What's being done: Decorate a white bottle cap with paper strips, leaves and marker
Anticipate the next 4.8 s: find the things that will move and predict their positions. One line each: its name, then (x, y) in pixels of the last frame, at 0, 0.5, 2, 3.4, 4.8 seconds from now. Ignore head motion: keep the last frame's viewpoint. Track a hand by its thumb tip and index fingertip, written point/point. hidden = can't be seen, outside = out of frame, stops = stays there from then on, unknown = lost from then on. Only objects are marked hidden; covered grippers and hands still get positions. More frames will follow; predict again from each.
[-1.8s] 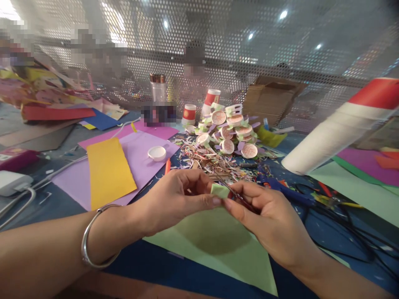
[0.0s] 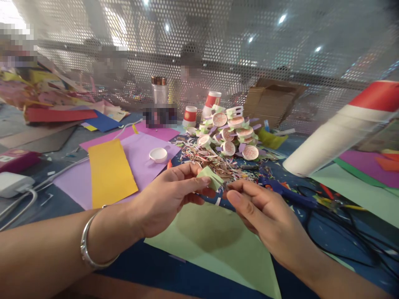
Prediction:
small light green paper piece: (211, 178) (214, 191) (216, 206) (211, 190) (215, 196)
small red-handled scissors: (226, 188) (226, 191) (234, 201) (225, 193) (233, 197)
left hand: (213, 176)/(204, 180) (218, 189)/(208, 194) (221, 220)/(214, 216) (222, 189)/(211, 195) (226, 201)/(220, 204)
right hand: (227, 191)/(225, 204) (225, 195)/(223, 206) (217, 203)/(222, 210) (228, 195)/(227, 212) (220, 200)/(220, 204)

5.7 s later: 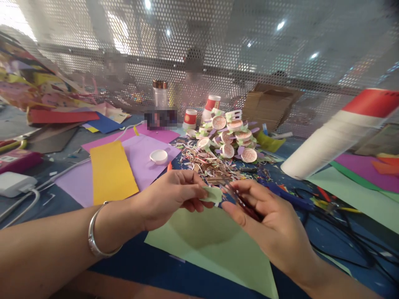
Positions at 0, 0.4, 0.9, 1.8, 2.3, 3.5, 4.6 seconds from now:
small light green paper piece: (212, 195) (216, 197) (221, 202) (222, 197) (222, 199) (215, 195) (220, 194)
left hand: (214, 193)/(203, 194) (217, 199)/(208, 196) (222, 212)/(216, 213) (226, 198)/(218, 204) (235, 202)/(216, 208) (221, 195)/(211, 199) (221, 194)/(217, 194)
right hand: (221, 205)/(221, 195) (224, 203)/(225, 205) (225, 201)/(224, 203) (226, 196)/(227, 202) (227, 197)/(228, 206) (225, 204)/(221, 198) (229, 201)/(226, 205)

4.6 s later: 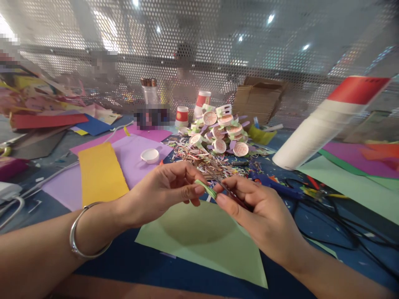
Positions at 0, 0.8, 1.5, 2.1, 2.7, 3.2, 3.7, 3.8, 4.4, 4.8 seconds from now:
small light green paper piece: (206, 189) (204, 191) (193, 172) (197, 179) (199, 179) (199, 180) (201, 181) (202, 182) (204, 181) (205, 184)
small red-handled scissors: (226, 193) (227, 197) (214, 186) (216, 191) (217, 189) stops
left hand: (207, 189)/(204, 189) (205, 191)/(199, 192) (192, 167)/(184, 174) (196, 173)/(186, 179) (198, 175)/(187, 179) (201, 176)/(189, 181) (201, 178)/(192, 183) (202, 178)/(192, 183) (202, 178)/(192, 182) (204, 180)/(194, 185)

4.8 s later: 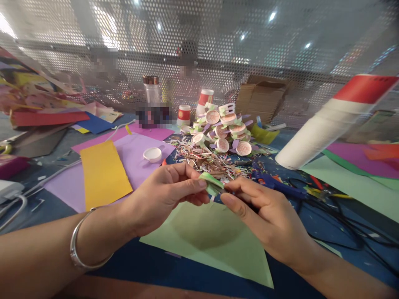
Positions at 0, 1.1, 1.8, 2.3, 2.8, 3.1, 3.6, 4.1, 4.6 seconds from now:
small light green paper piece: (211, 184) (211, 186) (209, 189) (212, 194) (211, 192) (212, 196) (203, 176) (211, 195) (210, 190)
small red-handled scissors: (225, 190) (225, 191) (228, 196) (228, 196) (228, 195) (229, 200) (222, 185) (228, 193) (234, 191)
left hand: (211, 180)/(200, 185) (212, 184)/(199, 184) (214, 185)/(210, 188) (214, 187)/(211, 191) (213, 185)/(208, 188) (214, 188)/(209, 191) (202, 171)/(199, 174) (220, 196)/(213, 194) (225, 199)/(211, 195)
right hand: (221, 196)/(221, 201) (218, 195)/(223, 206) (215, 198)/(223, 210) (218, 198)/(225, 212) (216, 198)/(222, 209) (215, 199)/(220, 212) (220, 191)/(223, 200) (215, 197)/(216, 200) (218, 192)/(220, 200)

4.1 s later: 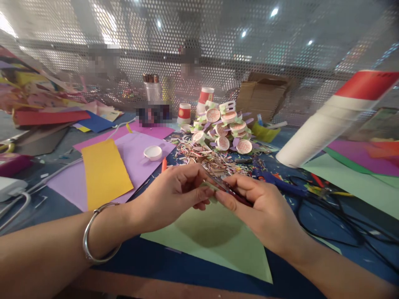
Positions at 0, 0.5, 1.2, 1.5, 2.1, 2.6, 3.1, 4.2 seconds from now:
small light green paper piece: (211, 192) (210, 186) (210, 185) (210, 181) (203, 168) (202, 167) (214, 179) (214, 178)
small red-handled scissors: (227, 189) (233, 188) (231, 185) (232, 184) (233, 178) (218, 188) (218, 192) (220, 193)
left hand: (220, 192)/(213, 190) (224, 196)/(211, 192) (217, 188)/(204, 189) (216, 184)/(203, 184) (207, 172)/(196, 176) (208, 173)/(197, 177) (219, 185)/(212, 192) (221, 186)/(215, 193)
right hand: (214, 194)/(215, 197) (217, 189)/(220, 197) (211, 193)/(217, 193) (210, 192)/(216, 191) (222, 185)/(220, 188) (223, 181)/(220, 205) (222, 182)/(224, 207) (223, 183)/(229, 210)

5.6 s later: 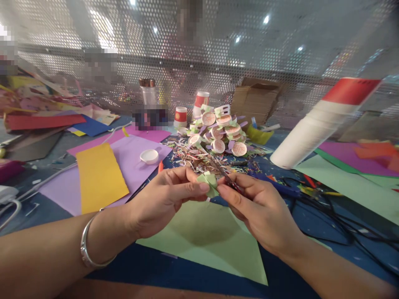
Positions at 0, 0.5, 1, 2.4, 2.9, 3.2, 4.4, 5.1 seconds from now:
small light green paper piece: (209, 184) (199, 183) (200, 184) (199, 182) (201, 181) (202, 181) (204, 181) (205, 180)
small red-handled scissors: (229, 182) (221, 198) (215, 205) (223, 191) (228, 190) (226, 190) (226, 186) (220, 184)
left hand: (212, 184)/(201, 187) (207, 189)/(194, 191) (207, 196)/(195, 192) (207, 182)/(195, 187) (208, 180)/(196, 187) (210, 185)/(199, 190) (202, 179)/(193, 181) (206, 180)/(195, 182)
right hand: (216, 185)/(215, 193) (219, 194)/(217, 196) (211, 204)/(210, 203) (216, 195)/(212, 184) (216, 191)/(214, 184) (213, 191)/(211, 192) (213, 191)/(211, 180) (213, 190)/(211, 194)

